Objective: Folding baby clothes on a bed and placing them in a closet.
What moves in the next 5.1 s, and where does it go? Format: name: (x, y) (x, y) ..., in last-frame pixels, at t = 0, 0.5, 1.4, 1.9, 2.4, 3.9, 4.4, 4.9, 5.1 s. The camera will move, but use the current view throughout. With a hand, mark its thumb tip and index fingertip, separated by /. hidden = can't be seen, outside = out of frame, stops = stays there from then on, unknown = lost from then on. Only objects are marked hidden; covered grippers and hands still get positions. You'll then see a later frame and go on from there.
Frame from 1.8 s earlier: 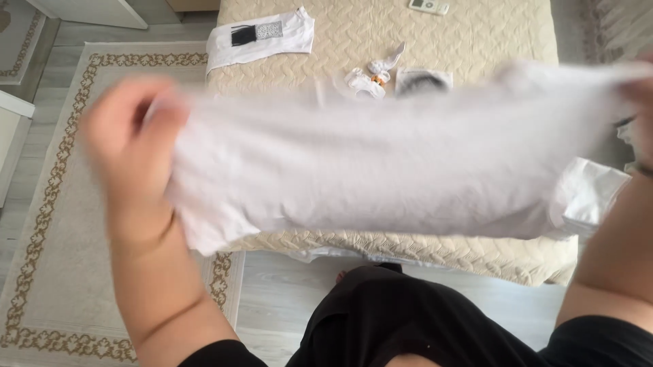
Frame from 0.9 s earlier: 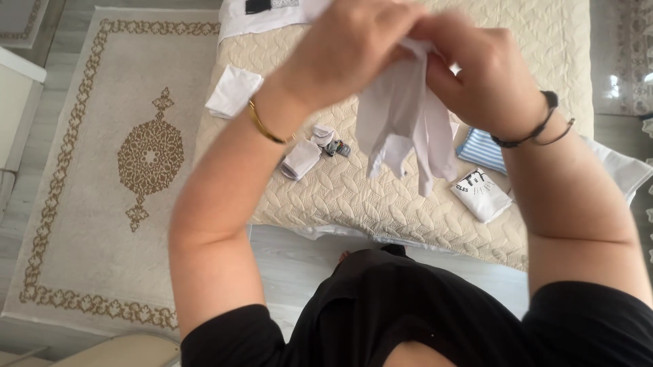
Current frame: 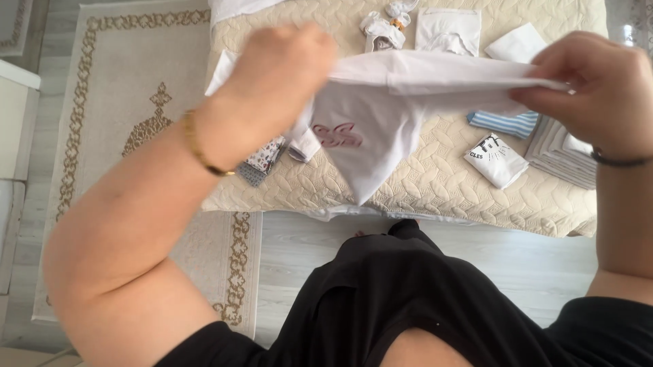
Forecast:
white T-shirt with red lettering: (372, 112) (388, 20) (373, 109) (366, 112) (361, 113) (370, 135) (371, 129) (365, 116) (364, 110)
right hand: (518, 84)/(536, 72) outside (451, 126)/(440, 125) (400, 104)/(399, 100) (362, 72)/(368, 72) (409, 163)/(397, 164) (412, 163)/(394, 168) (386, 126)/(389, 130) (392, 127)/(397, 116)

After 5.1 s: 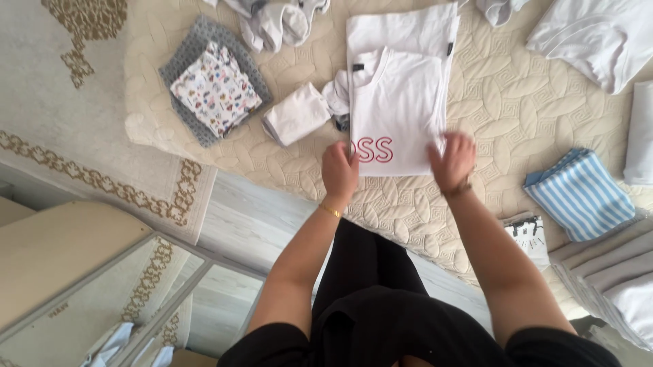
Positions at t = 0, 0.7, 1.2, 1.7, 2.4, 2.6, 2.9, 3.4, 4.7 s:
white T-shirt with red lettering: (400, 102) (400, 68) (391, 62) (425, 76) outside outside outside outside outside
left hand: (361, 150)/(354, 151) (353, 69)/(374, 82) (353, 68)/(345, 75) (383, 57)/(377, 50) outside (649, 92)/(637, 90) (648, 92)/(637, 87) (620, 90)/(622, 81) (282, 65)/(232, 39)
right hand: (426, 142)/(441, 131) (454, 68)/(456, 67) (449, 35)/(456, 36) (468, 91)/(461, 92) outside outside outside outside (331, 89)/(347, 80)

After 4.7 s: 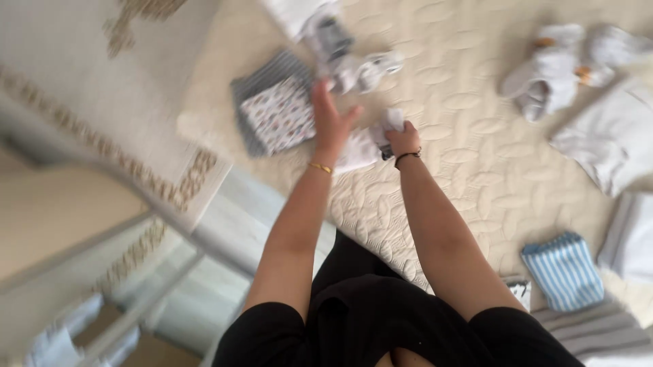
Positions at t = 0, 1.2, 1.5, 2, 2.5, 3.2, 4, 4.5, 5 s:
gray sock with colorful emblem: (333, 39) (482, 98) (473, 135) (460, 180) (453, 169) stops
gray sock with colorful emblem: (388, 149) hidden hidden hidden hidden (506, 209) stops
white no-show sock: hidden hidden hidden hidden (548, 172) (532, 333) (438, 263) (423, 237) (423, 239)
white ankle sock: hidden hidden hidden hidden (463, 213) (463, 213) (463, 213) (454, 204) (517, 293)
crumpled white socks: (367, 70) (495, 114) hidden hidden hidden (436, 188) stops
long white sock: (615, 47) (618, 53) (506, 89) (546, 164) (548, 157) stops
left hand: (359, 107)/(325, 77) (485, 118)/(487, 96) (478, 151)/(483, 129) (455, 212)/(466, 192) (458, 228)/(461, 216) (538, 332)/(530, 313) (412, 239)/(407, 229) (409, 228)/(400, 210) (492, 272)/(485, 222)
right hand: (387, 131)/(401, 125) (559, 74)/(603, 47) (494, 129)/(505, 114) (514, 189)/(529, 171) (548, 182)/(554, 170) (536, 342)/(525, 318) (479, 273)/(467, 269) (464, 219)/(478, 210) (516, 270)/(516, 264)

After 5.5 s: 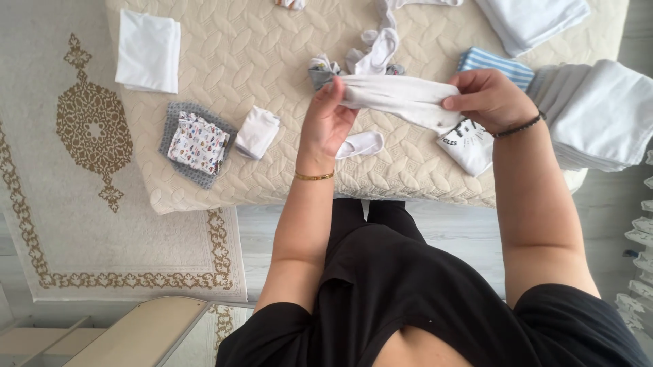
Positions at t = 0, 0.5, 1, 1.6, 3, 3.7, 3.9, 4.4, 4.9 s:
gray sock with colorful emblem: (322, 74) (322, 74) (322, 74) (322, 74) (322, 74) (389, 70) (411, 86) (406, 107) (410, 113)
white ankle sock: (400, 100) (442, 118) (385, 150) (393, 142) (269, 56) stops
left hand: (334, 82)/(345, 84) (403, 147)/(398, 156) (370, 173)/(370, 165) (368, 151)/(367, 158) (248, 62)/(236, 58) (376, 83)/(372, 73) (383, 92)/(382, 83) (383, 122)/(384, 114) (389, 107)/(386, 116)
right hand: (448, 101)/(442, 90) (480, 83)/(482, 76) (423, 147)/(411, 145) (412, 117)/(414, 119) (324, 57)/(334, 50) (407, 48)/(403, 41) (439, 77)/(435, 70) (437, 108)/(432, 106) (433, 97)/(436, 103)

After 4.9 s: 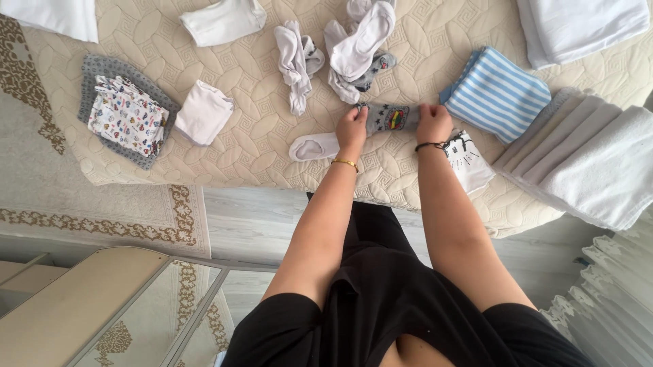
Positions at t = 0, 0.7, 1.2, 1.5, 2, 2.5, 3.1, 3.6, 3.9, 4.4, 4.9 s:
gray sock with colorful emblem: (392, 117) (375, 113) (381, 118) (383, 120) (388, 124) (390, 119) (390, 190) (396, 186) (394, 174) (377, 172) (426, 230)
gray sock with colorful emblem: (377, 66) (353, 67) (395, 125) (416, 132) (389, 117) (393, 113) (391, 180) (397, 175) (396, 165) (379, 164) (426, 225)
left hand: (369, 106)/(365, 114) (352, 103)/(342, 94) (374, 107)/(367, 105) (391, 123)/(378, 121) (370, 114)/(357, 114) (370, 122)/(379, 133) (384, 187)/(390, 176) (386, 210)/(382, 189) (379, 195)/(383, 177) (374, 190)/(367, 167) (374, 233)/(421, 252)
right hand: (422, 104)/(425, 109) (367, 63)/(372, 59) (404, 134)/(406, 124) (452, 130)/(452, 131) (410, 112)/(422, 113) (386, 128)/(403, 128) (393, 208)/(408, 202) (392, 205)/(408, 208) (393, 218)/(414, 208) (388, 213)/(392, 209) (429, 220)/(409, 212)

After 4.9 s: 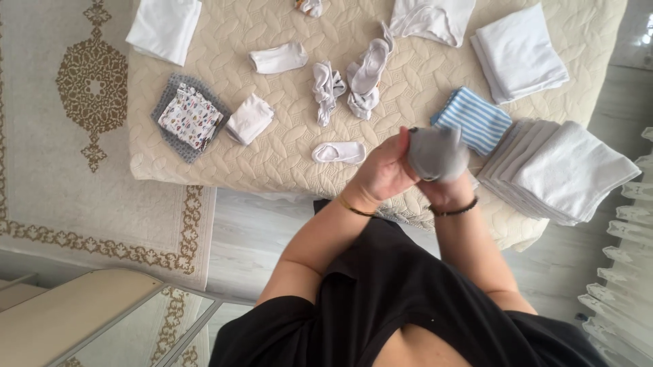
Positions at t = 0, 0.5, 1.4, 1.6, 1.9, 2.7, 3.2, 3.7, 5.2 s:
gray sock with colorful emblem: (437, 153) (394, 150) (415, 85) stops
gray sock with colorful emblem: (437, 151) (394, 149) (415, 86) stops
white no-show sock: (369, 65) (369, 65) (359, 79) (373, 118) (391, 132) (391, 121) stops
white no-show sock: (362, 102) (362, 102) (362, 102) (362, 102) (362, 102) (362, 102) (370, 92) (371, 91) (395, 126)
left hand: (403, 128)/(436, 138) (377, 129)/(380, 135) (347, 81)/(340, 63) (359, 120)/(355, 110) (372, 128)/(364, 129) (364, 81)/(365, 80) (366, 102)/(369, 97) (374, 68)/(373, 69) (380, 122)/(372, 114)
right hand: (439, 138)/(424, 135) (403, 152)/(410, 144) (364, 83)/(367, 80) (378, 110)/(381, 104) (412, 125)/(420, 126) (409, 123)/(414, 118) (431, 116)/(434, 113) (418, 111)/(422, 106) (403, 133)/(416, 134)

